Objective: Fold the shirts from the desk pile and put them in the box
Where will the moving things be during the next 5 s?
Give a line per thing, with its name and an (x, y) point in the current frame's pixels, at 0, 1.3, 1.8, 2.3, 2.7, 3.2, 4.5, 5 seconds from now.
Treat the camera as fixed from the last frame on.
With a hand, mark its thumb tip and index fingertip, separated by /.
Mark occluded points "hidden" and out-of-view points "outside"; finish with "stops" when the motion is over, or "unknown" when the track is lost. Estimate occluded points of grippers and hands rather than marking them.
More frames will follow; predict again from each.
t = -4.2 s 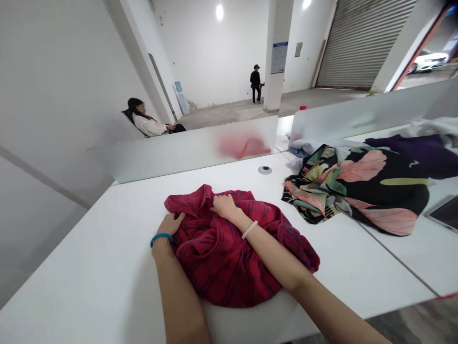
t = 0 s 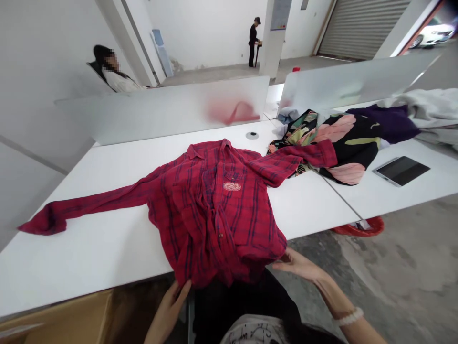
red plaid shirt: (215, 205) (214, 217) (212, 215) (216, 210) (218, 210) (216, 211) (215, 212) (213, 214)
left hand: (193, 280)/(194, 276) (176, 294)/(172, 284) (161, 281)/(164, 268) (159, 292)/(152, 292) (209, 189)/(207, 192) (223, 185)/(221, 188) (213, 180)/(215, 178) (202, 188)/(204, 188)
right hand: (274, 264)/(264, 251) (290, 251)/(291, 251) (311, 240)/(303, 236) (344, 300)/(345, 307) (260, 284)/(258, 283) unknown

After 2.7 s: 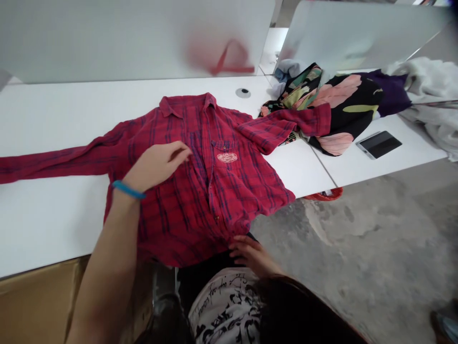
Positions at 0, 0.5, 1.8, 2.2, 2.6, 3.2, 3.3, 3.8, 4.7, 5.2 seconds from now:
red plaid shirt: (199, 178) (198, 179) (196, 180) (194, 182) (196, 187) (194, 183) (193, 183) (194, 184) (195, 186) (195, 189)
left hand: (187, 152)/(186, 156) (205, 150)/(203, 154) (193, 143)/(196, 142) (179, 152)/(183, 153) (189, 176)/(213, 175) (181, 167)/(184, 167) (179, 167)/(181, 168) (194, 161)/(194, 165) (201, 152)/(196, 154) (187, 142)/(188, 145)

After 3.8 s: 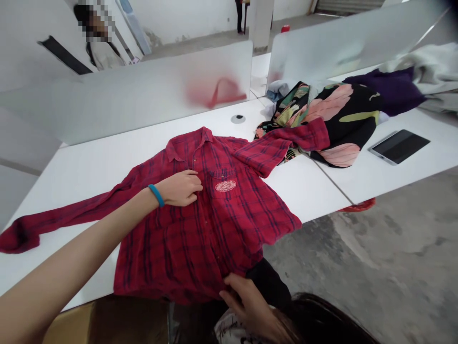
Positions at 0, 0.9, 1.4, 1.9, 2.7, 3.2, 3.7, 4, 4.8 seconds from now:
red plaid shirt: (200, 212) (202, 214) (203, 215) (205, 217) (209, 214) (207, 212) (204, 206) (205, 205) (202, 202)
left hand: (195, 194)/(195, 197) (201, 184)/(198, 186) (189, 175)/(190, 177) (193, 170)/(190, 164) (196, 156)/(193, 156) (179, 157)/(182, 150) (188, 146)/(191, 148) (195, 148)/(195, 149) (187, 146)/(189, 144)
right hand: (221, 291)/(222, 295) (229, 277)/(231, 283) (231, 270)/(230, 276) (230, 270)/(228, 275) unknown

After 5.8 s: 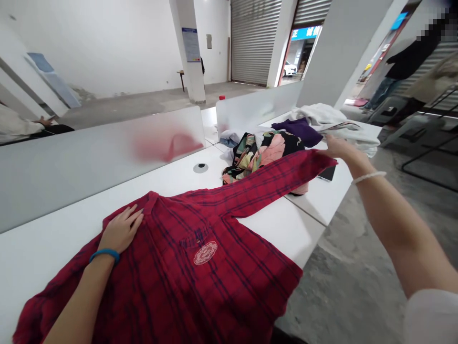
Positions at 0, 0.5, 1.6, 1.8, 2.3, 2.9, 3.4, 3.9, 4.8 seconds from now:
red plaid shirt: (175, 277) (179, 290) (174, 280) (172, 283) (175, 280) (185, 272) (175, 280) (183, 274) (167, 279)
left hand: (141, 218)/(143, 213) (129, 218)/(124, 206) (118, 243)/(118, 233) (63, 297)/(70, 281) outside unknown

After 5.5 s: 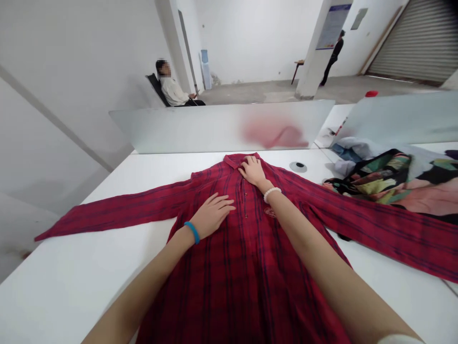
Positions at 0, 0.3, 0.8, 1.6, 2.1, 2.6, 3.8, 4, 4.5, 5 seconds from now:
left hand: (223, 212)/(231, 210) (234, 196)/(240, 198) (243, 195)/(246, 198) (249, 196)/(249, 182) (178, 197)/(174, 186) (180, 198)/(179, 189) (283, 336)/(272, 286) (282, 339)/(274, 289) unknown
right hand: (239, 168)/(241, 165) (240, 165)/(241, 165) (243, 163)/(242, 164) (239, 165)/(238, 162) (237, 171)/(234, 163) (239, 170)/(243, 172) (243, 175)/(247, 178) (244, 175)/(248, 172) unknown

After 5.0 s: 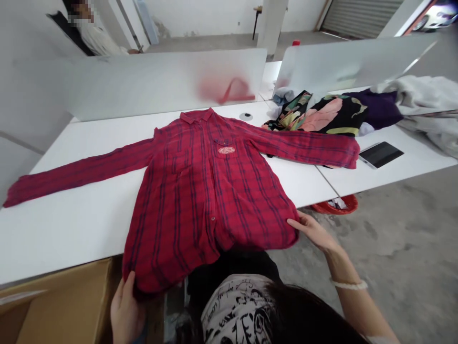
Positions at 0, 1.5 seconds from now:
left hand: (137, 270)/(140, 260) (228, 252)/(229, 249)
right hand: (288, 221)/(279, 213) (228, 246)/(227, 242)

